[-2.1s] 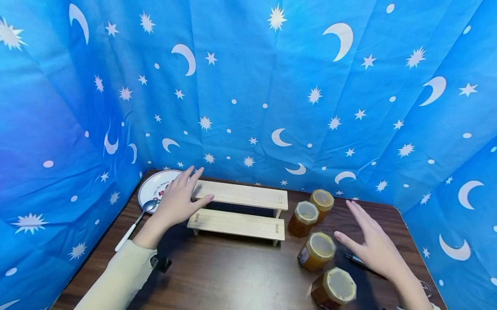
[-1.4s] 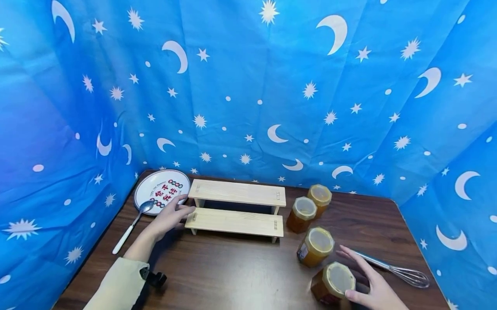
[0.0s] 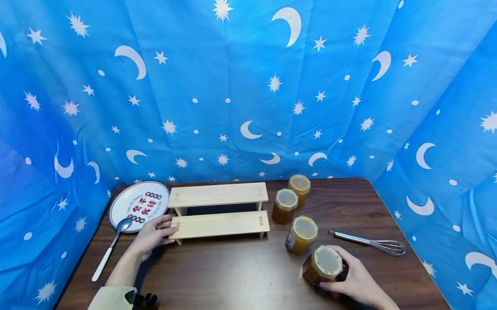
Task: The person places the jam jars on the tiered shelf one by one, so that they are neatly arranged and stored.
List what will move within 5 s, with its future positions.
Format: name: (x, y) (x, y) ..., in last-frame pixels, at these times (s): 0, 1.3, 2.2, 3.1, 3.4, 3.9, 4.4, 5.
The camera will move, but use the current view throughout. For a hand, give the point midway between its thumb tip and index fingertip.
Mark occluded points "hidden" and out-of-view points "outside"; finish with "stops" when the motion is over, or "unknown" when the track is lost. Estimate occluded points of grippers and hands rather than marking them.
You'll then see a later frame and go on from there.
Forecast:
dark jam jar with pink label: (323, 266) (322, 218) (266, 183) (213, 180) (204, 181) (198, 182) stops
right hand: (322, 264) (324, 215) (269, 181) (215, 178) (207, 178) (199, 180) (198, 179) (212, 171)

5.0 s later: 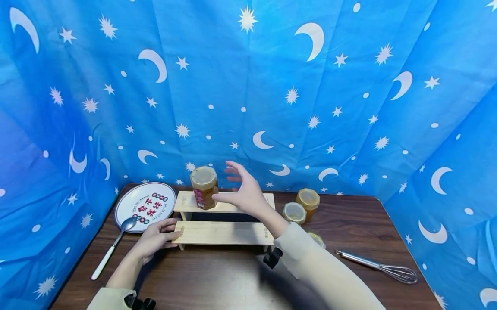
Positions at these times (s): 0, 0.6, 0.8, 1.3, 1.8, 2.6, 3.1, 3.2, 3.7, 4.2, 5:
yellow jam jar with white label: (315, 241) (315, 241) (315, 241) (315, 241) (315, 241) (307, 253) (306, 253) (306, 252) (307, 250) (308, 244) (295, 218)
right hand: (222, 177) (259, 180) (275, 183) (306, 205) (314, 228) (309, 247) (310, 250) (310, 250) (311, 248) (312, 241) (298, 214)

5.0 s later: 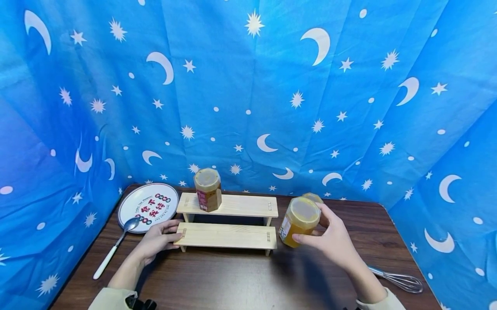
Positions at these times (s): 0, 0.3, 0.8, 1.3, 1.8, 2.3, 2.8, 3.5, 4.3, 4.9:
yellow jam jar with white label: (299, 221) (288, 211) (271, 197) (258, 193) (252, 192) stops
right hand: (301, 218) (291, 207) (274, 194) (261, 188) (254, 187) (254, 188) (256, 187) (278, 189) (302, 205) (301, 216)

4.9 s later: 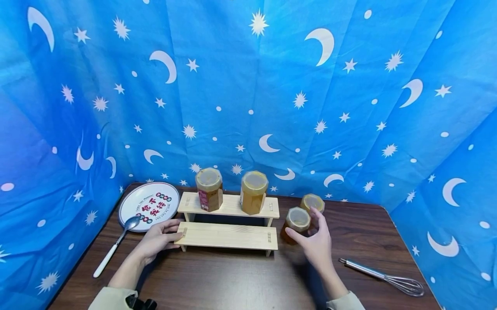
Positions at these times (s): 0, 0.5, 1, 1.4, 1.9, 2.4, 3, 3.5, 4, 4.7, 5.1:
amber jam jar with pale lid: (295, 225) (295, 225) (295, 225) (295, 225) (297, 225) (289, 229) (258, 229) (232, 224) (215, 223) (210, 225) (209, 225)
right hand: (302, 217) (299, 223) (299, 223) (299, 222) (300, 221) (291, 224) (258, 225) (233, 221) (215, 219) (211, 220) (211, 221)

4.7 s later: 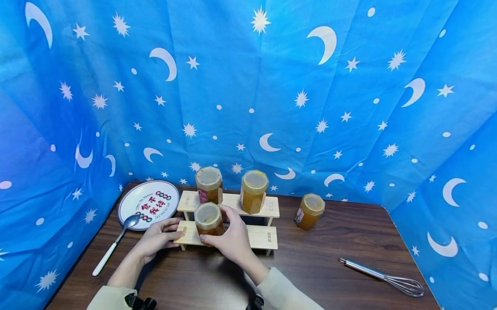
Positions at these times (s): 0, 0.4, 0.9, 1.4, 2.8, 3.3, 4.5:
right hand: (211, 219) (211, 220) (212, 220) (221, 219) (305, 227) (316, 217) (312, 209)

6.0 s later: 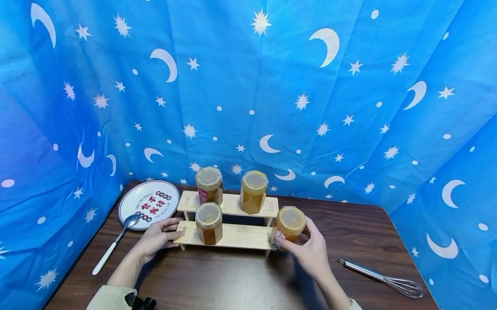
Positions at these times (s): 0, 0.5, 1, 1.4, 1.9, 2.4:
orange jam jar with yellowish lid: (287, 228) (268, 228) (257, 227) (254, 228) stops
right hand: (288, 224) (268, 223) (256, 223) stops

